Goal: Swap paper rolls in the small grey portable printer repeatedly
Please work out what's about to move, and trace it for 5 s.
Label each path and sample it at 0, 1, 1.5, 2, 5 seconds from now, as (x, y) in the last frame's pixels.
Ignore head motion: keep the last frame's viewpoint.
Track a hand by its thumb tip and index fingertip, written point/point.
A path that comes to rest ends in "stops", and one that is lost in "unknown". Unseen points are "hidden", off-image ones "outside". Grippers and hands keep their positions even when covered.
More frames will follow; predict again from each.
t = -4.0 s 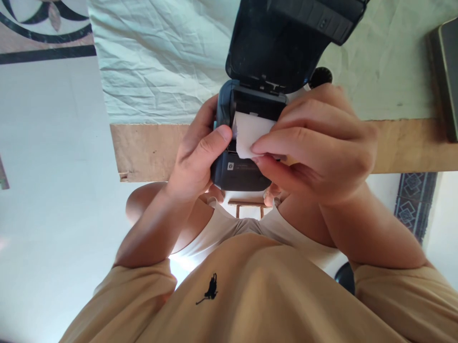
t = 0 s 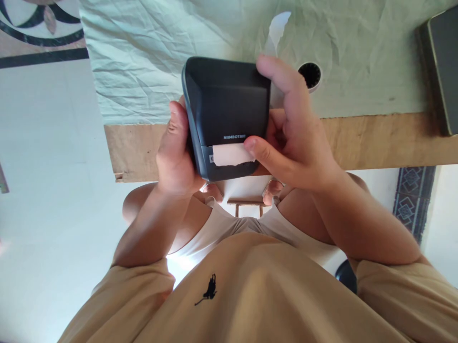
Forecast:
small grey portable printer: (227, 118) (228, 118) (235, 122) (243, 127) (239, 124)
thick white paper roll with narrow core: hidden hidden hidden (245, 130) (364, 59)
thin white paper roll with wide black core: (302, 80) (302, 80) (302, 80) (302, 80) (294, 98)

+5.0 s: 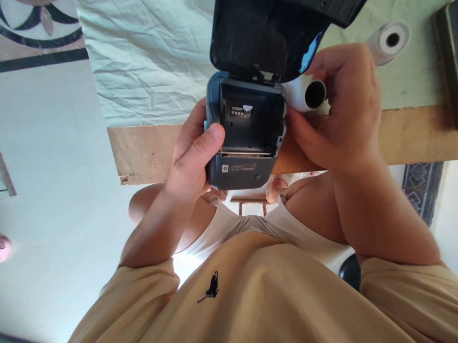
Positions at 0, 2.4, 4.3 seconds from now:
thin white paper roll with wide black core: (304, 94) hidden (248, 131)
left hand: (220, 109)/(236, 102) (225, 123)/(246, 112) (230, 160)/(229, 84)
right hand: (287, 118)/(295, 87) (275, 135)/(258, 99) (249, 171)/(247, 163)

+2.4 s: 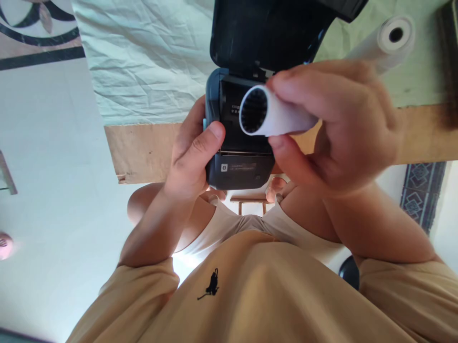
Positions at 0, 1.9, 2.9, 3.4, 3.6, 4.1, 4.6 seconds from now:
thin white paper roll with wide black core: (276, 111) (248, 129) hidden hidden hidden hidden hidden
left hand: (223, 120)/(245, 110) (229, 159)/(227, 80) unknown
right hand: (274, 133)/(257, 95) (248, 171)/(246, 162) (268, 142)/(264, 89) (253, 154)/(243, 95) (252, 154)/(243, 94) (252, 154)/(247, 97) (255, 153)/(247, 95)

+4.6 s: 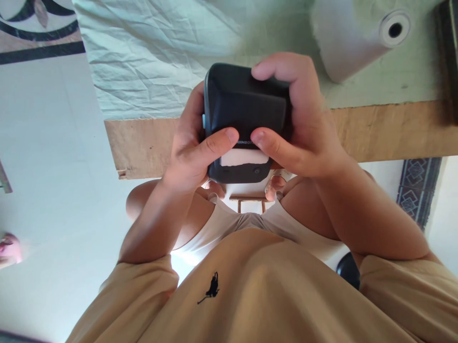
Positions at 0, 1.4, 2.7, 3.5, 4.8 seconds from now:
small grey portable printer: (245, 122) (255, 124) (257, 121) (244, 115) (241, 112)
right hand: (256, 144)/(249, 86) (266, 102)/(273, 67) (268, 123)/(275, 68) (265, 134)/(262, 60) (255, 100)/(266, 104)

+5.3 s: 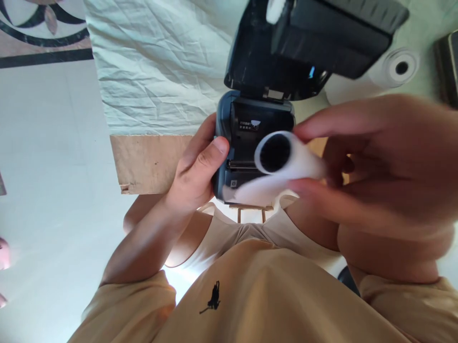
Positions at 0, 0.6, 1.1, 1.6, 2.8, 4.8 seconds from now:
small grey portable printer: (254, 138) (254, 138) (253, 138) (256, 139) (256, 140) (247, 149)
thick white paper roll with narrow core: (376, 76) (376, 76) (376, 76) hidden (368, 99) (275, 132)
thin white paper roll with wide black core: (295, 141) (337, 141) (318, 130) (317, 128) (317, 128) hidden
left hand: (216, 134)/(249, 116) (212, 132)/(244, 115) (206, 137)/(246, 117) (200, 134)/(246, 117) (204, 137)/(247, 119) (217, 155)/(246, 118)

